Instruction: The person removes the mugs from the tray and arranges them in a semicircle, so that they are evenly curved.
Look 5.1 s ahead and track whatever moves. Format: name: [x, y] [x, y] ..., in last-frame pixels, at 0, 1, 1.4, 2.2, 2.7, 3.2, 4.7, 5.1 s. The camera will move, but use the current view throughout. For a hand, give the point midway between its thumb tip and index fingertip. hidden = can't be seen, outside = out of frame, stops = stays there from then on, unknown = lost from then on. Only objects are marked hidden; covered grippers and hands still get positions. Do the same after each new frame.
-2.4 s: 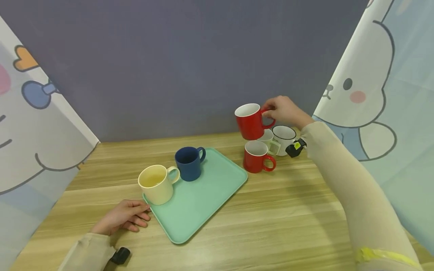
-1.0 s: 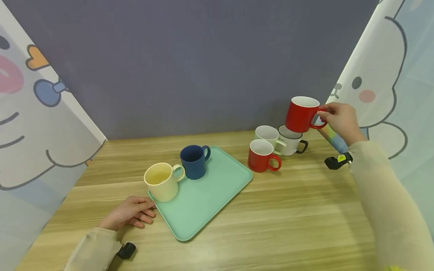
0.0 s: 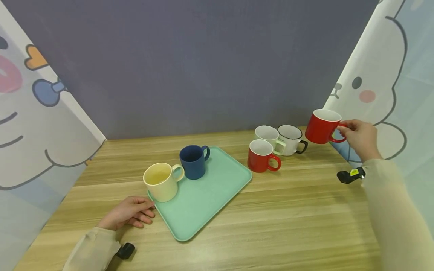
red mug with white interior: [323, 126] [314, 146] stops
right hand: [345, 125] [335, 148] [331, 149] [333, 143] [312, 129] [277, 128] [204, 146] [201, 149]

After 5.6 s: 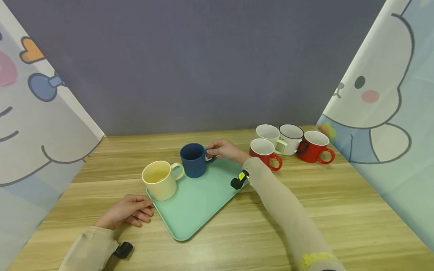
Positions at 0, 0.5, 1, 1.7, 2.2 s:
dark blue mug: [193, 160] [195, 159] [202, 148] [211, 135] hidden
right hand: [205, 154] [209, 155] [217, 145] [227, 131] unknown

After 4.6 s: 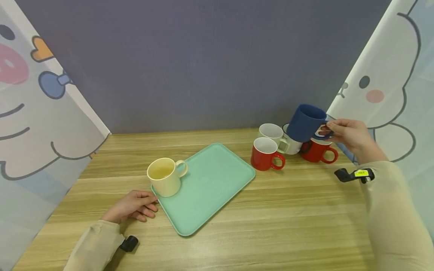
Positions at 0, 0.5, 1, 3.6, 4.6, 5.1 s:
dark blue mug: [306, 123] [323, 125] [339, 130] [340, 160] stops
right hand: [330, 124] [349, 127] [366, 133] [363, 168] [353, 145] [302, 144]

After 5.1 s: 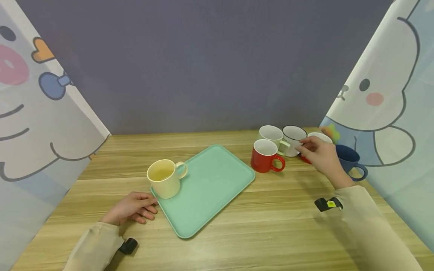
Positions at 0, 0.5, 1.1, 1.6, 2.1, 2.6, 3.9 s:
pale yellow mug: [164, 178] [164, 178] [164, 178] [164, 178] [164, 178] [164, 178] [177, 170]
right hand: [302, 146] [257, 153] [218, 164] [192, 170] [176, 166] [174, 167] [190, 166]

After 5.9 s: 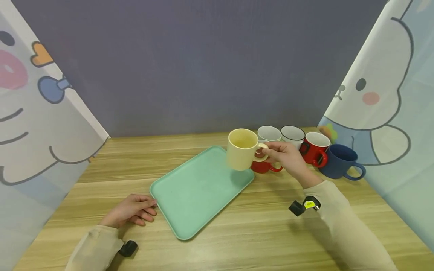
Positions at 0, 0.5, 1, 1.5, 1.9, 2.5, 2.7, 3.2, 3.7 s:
pale yellow mug: [242, 149] [262, 146] [281, 145] [299, 147] [315, 155] [331, 167] [335, 169] [346, 178] [354, 181]
right hand: [260, 150] [283, 148] [302, 148] [323, 153] [340, 163] [359, 176] [364, 178] [376, 186] [386, 191]

